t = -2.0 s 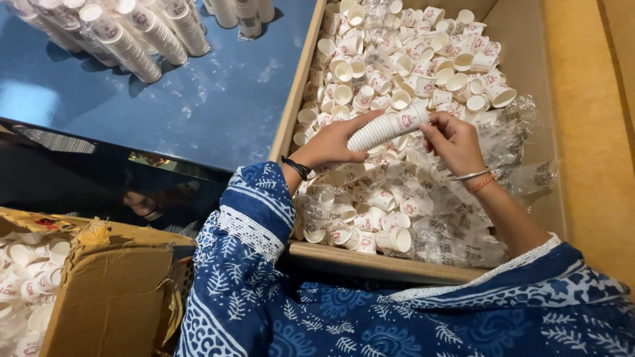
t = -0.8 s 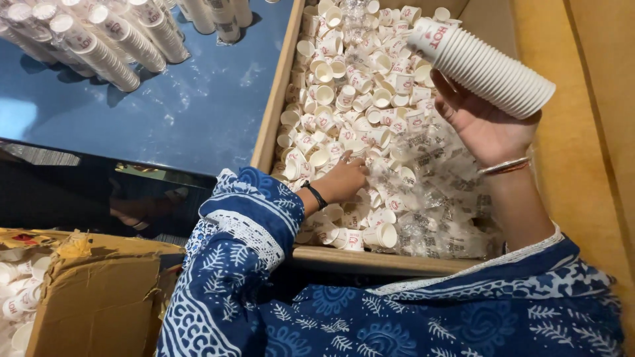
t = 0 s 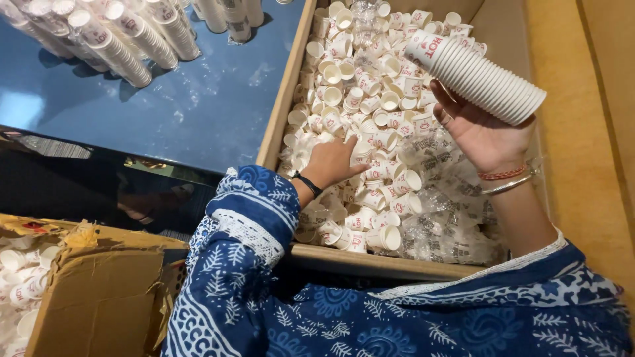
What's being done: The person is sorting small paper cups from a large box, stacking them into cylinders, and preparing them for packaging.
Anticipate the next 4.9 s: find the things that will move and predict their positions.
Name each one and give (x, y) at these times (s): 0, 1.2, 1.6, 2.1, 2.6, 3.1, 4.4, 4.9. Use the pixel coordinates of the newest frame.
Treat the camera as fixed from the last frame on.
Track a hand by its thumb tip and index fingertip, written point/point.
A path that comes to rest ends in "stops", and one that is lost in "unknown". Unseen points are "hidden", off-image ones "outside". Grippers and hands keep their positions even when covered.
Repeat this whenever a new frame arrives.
long stack of paper cups: (475, 77) (441, 95) (440, 95) (399, 128) (393, 134) (427, 108) (400, 128) (391, 148)
clear plastic sleeve: hidden (323, 63) (334, 168) (352, 151) (349, 77) (346, 88) (358, 106) (363, 114)
left hand: (364, 167)/(351, 143) (326, 114)/(326, 112) (330, 161)/(335, 162) (344, 126)/(338, 130) (341, 122)/(345, 90) (340, 106)/(335, 105) (347, 118)/(350, 117) (351, 122)/(349, 124)
right hand: (524, 84)/(471, 71) (487, 89)/(438, 78) (487, 88)/(433, 80) (434, 113)/(395, 119) (431, 134)/(381, 112) (490, 97)/(422, 87) (427, 130)/(395, 110) (419, 164)/(383, 122)

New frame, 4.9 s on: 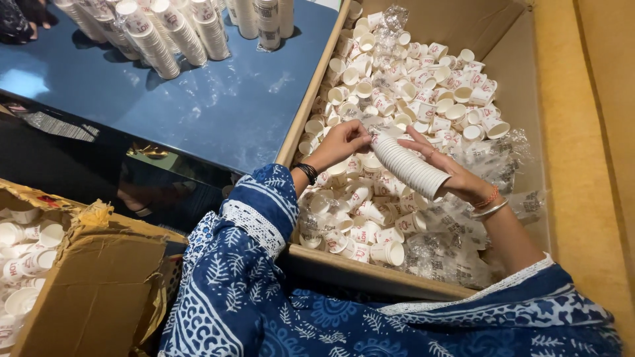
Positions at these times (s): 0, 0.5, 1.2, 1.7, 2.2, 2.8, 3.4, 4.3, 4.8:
long stack of paper cups: (408, 166) (410, 164) (406, 167) (401, 155) (370, 160) (410, 185) (409, 197) (409, 174) (401, 183)
clear plastic sleeve: (382, 132) (381, 138) (376, 139) (374, 131) (360, 154) (408, 180) (409, 191) (410, 170) (403, 177)
left hand: (368, 138)/(366, 140) (369, 143)/(366, 146) (367, 148)/(361, 149) (372, 139)/(368, 139) (406, 164)/(403, 164) (390, 147)/(389, 150) (396, 159)/(394, 159) (400, 189)/(408, 143) (402, 194)/(407, 144)
right hand: (435, 183)/(401, 141) (446, 176)/(402, 146) (439, 168)/(394, 140) (413, 164)/(404, 145) (412, 177)/(416, 181) (421, 177)/(423, 184) (415, 178)/(433, 188) (408, 185)/(413, 180) (403, 188)/(412, 181)

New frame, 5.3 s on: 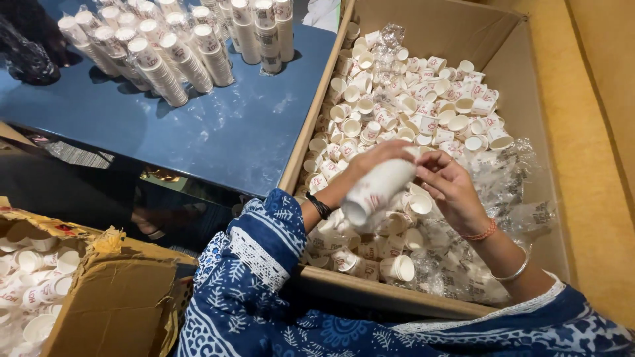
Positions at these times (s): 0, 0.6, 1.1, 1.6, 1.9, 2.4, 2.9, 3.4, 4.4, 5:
long stack of paper cups: (379, 188) (191, 97) (165, 97) stops
clear plastic sleeve: (381, 186) (192, 99) (166, 99) stops
few nested paper cups: hidden hidden hidden hidden hidden hidden (395, 213) (400, 182) (402, 184) (406, 189)
short stack of paper cups: hidden hidden hidden hidden hidden hidden hidden hidden (364, 243) (424, 206)
left hand: (401, 187)/(413, 153) (215, 121)/(192, 125) (201, 112)/(153, 114) (278, 89)/(248, 53) (381, 185)/(372, 155) (386, 203)/(388, 181) (366, 216)/(379, 194) (396, 201)/(395, 169) (387, 205)/(391, 170) (378, 190)/(392, 167)
right hand: (423, 171)/(421, 162) (415, 184)/(411, 181) (384, 260)/(373, 235) (389, 247)/(381, 226) (400, 247)/(400, 233) (396, 196)/(392, 177) (398, 238)/(393, 204) (411, 188)/(411, 180) (379, 238)/(363, 225) (438, 199)/(423, 192)

